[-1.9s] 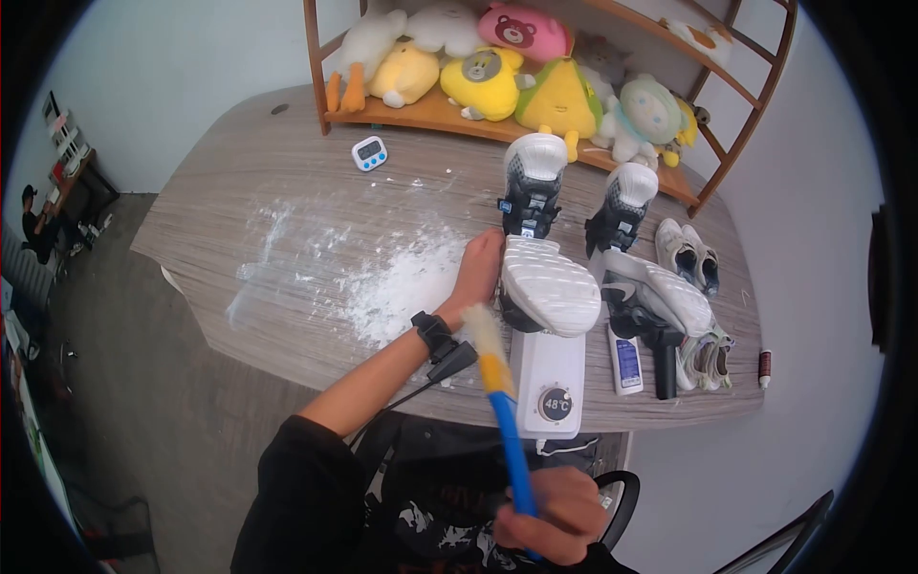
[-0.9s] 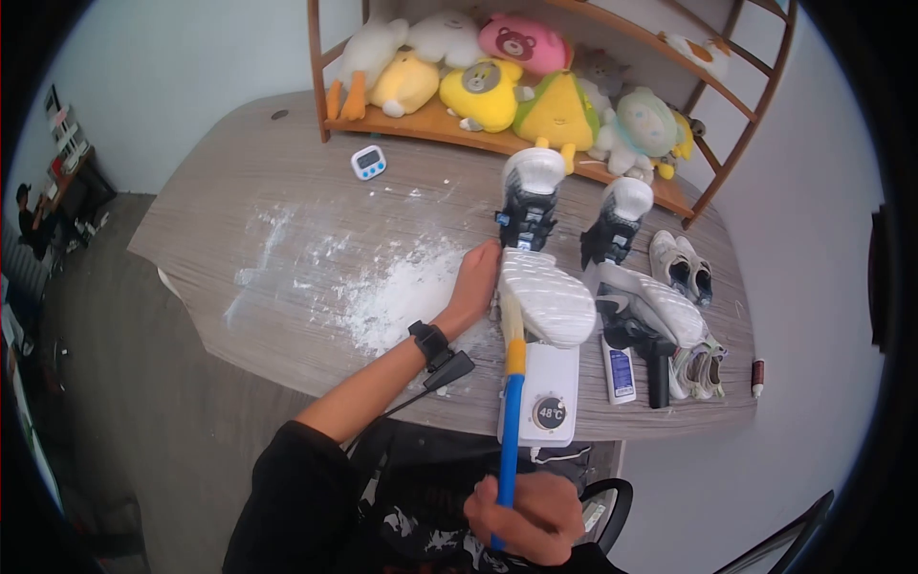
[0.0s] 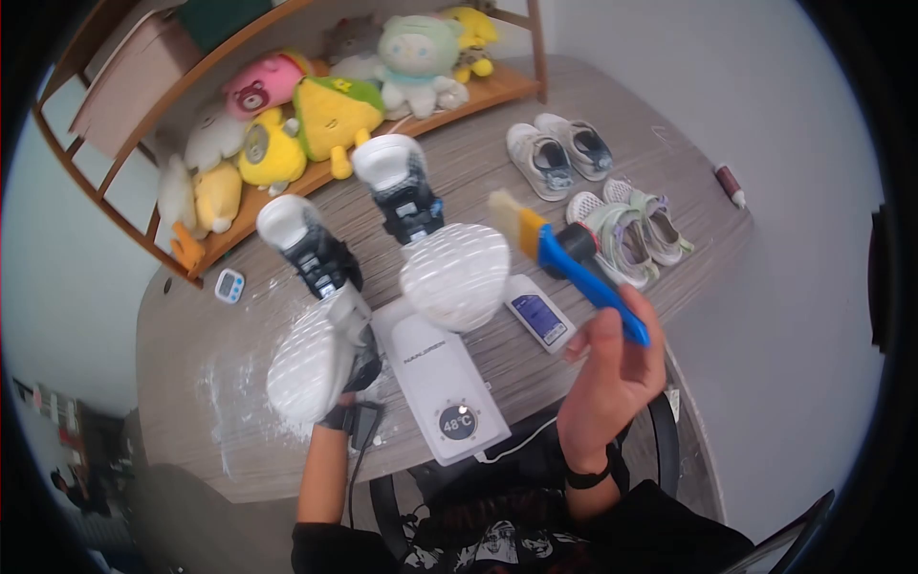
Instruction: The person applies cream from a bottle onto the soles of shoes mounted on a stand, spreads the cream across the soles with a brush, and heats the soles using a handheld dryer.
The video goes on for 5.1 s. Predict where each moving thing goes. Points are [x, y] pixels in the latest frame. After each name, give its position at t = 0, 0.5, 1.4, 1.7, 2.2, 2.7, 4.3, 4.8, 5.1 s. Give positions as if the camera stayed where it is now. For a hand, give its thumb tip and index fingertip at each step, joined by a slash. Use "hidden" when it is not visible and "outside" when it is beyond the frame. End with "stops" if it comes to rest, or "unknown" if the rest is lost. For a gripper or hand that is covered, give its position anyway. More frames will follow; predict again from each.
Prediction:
blue-handled paintbrush: [562, 261] [539, 248] [617, 335] [603, 267] [595, 300] [619, 301] [547, 396] [477, 458] [456, 396]
left hand: [356, 324]/[359, 308] [355, 355]/[352, 338] [332, 354]/[331, 345] [338, 355]/[334, 338] [337, 359]/[332, 343] [341, 358]/[336, 343] [333, 314]/[343, 306] [328, 307]/[336, 296] [330, 320]/[337, 305]
right hand: [595, 322]/[613, 290] [569, 295]/[573, 256] [700, 397]/[686, 380] [634, 313]/[646, 290] [628, 339]/[633, 315] [632, 323]/[651, 299] [553, 495]/[600, 450] [533, 551]/[586, 529] [476, 468]/[485, 468]

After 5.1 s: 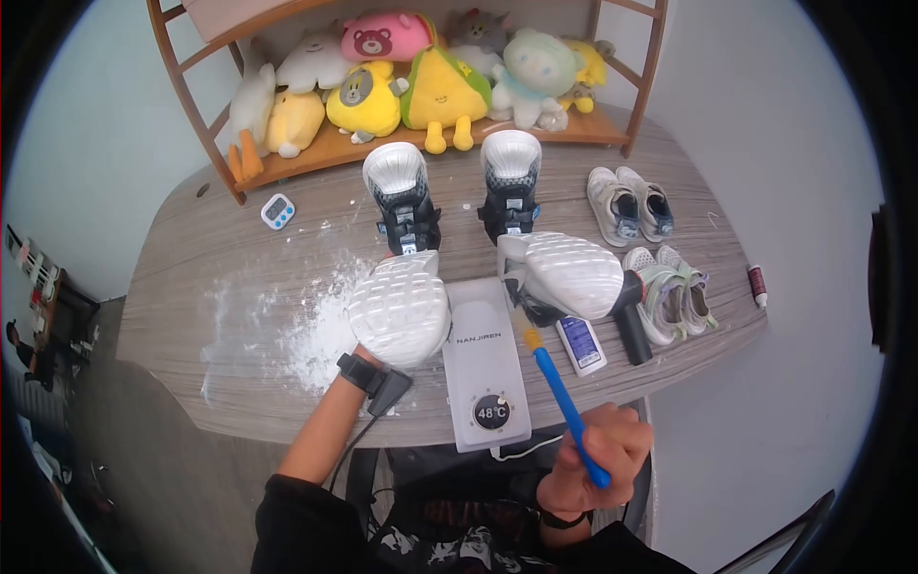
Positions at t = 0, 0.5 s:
blue-handled paintbrush: [551, 376] [593, 422]
right hand: [541, 448]/[568, 443] [588, 547]/[590, 535]

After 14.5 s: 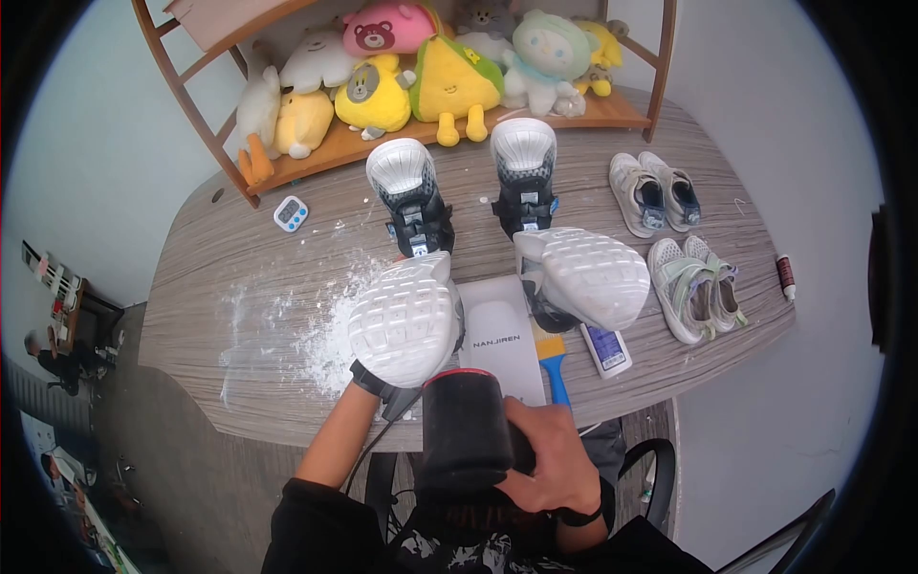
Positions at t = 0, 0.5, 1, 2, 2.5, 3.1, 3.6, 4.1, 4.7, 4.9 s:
black handheld dryer with red rim: [470, 430] [436, 445] [381, 460] [352, 360] [334, 415] [709, 105] [497, 173] [490, 191] [544, 164] [571, 169]
right hand: [479, 470]/[494, 427] [453, 475]/[472, 438] [398, 480]/[398, 441] [347, 407]/[357, 370] [352, 451]/[353, 408] [780, 241]/[611, 184] [533, 171]/[550, 218] [524, 190]/[542, 232] [582, 159]/[575, 203] [614, 166]/[596, 199]

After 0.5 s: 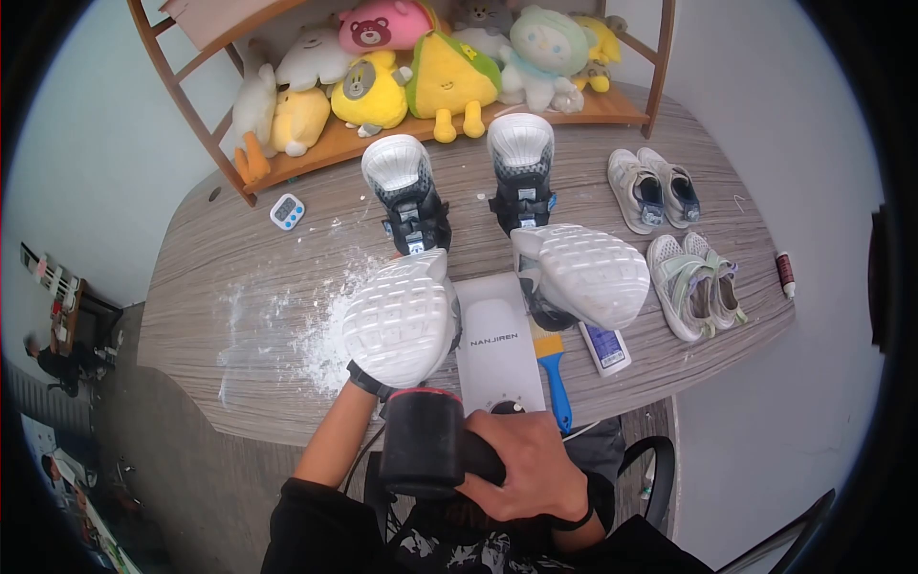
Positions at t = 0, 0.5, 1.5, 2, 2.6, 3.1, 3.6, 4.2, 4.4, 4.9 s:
black handheld dryer with red rim: [433, 445] [378, 460] [348, 359] [330, 415] [712, 97] [493, 169] [486, 187] [542, 159] [568, 165] [606, 133]
right hand: [451, 476]/[470, 438] [396, 480]/[395, 441] [343, 407]/[353, 369] [348, 452]/[349, 408] [787, 240]/[610, 179] [530, 166]/[548, 215] [521, 186]/[539, 229] [580, 154]/[573, 199] [613, 162]/[594, 196] [648, 134]/[608, 168]

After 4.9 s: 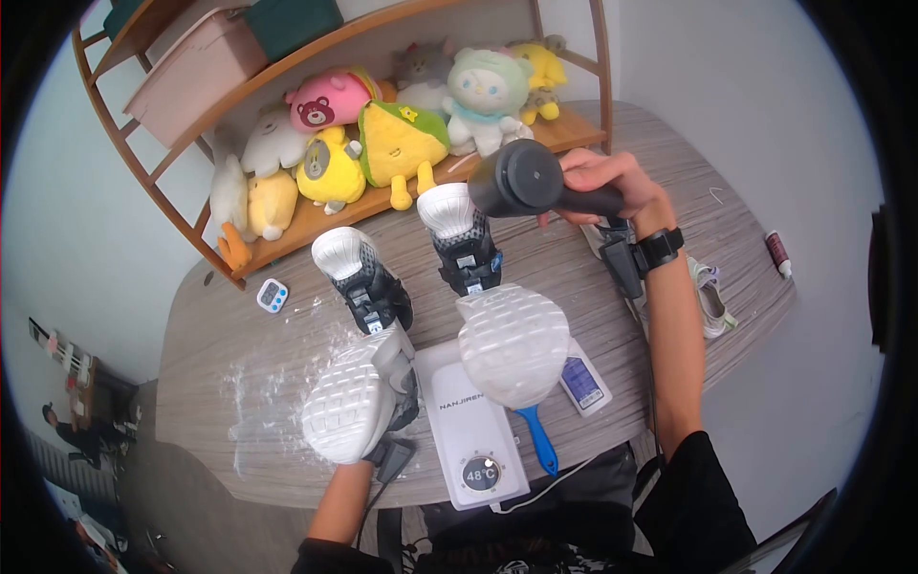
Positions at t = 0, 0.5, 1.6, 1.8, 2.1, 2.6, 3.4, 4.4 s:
black handheld dryer with red rim: [528, 182] [537, 191] [531, 220] [548, 160] [549, 178] [543, 170] [530, 178] [541, 208]
left hand: [391, 391]/[387, 369] [390, 385]/[384, 364] [382, 381]/[374, 361] [375, 381]/[368, 361] [369, 381]/[364, 362] [379, 381]/[376, 362] [370, 379]/[370, 362] unknown
right hand: [570, 173]/[540, 215] [578, 180]/[543, 220] [569, 198]/[553, 246] [601, 169]/[540, 206] [574, 226]/[550, 221] [548, 209]/[541, 222] [540, 226]/[538, 210] [549, 258]/[530, 230]

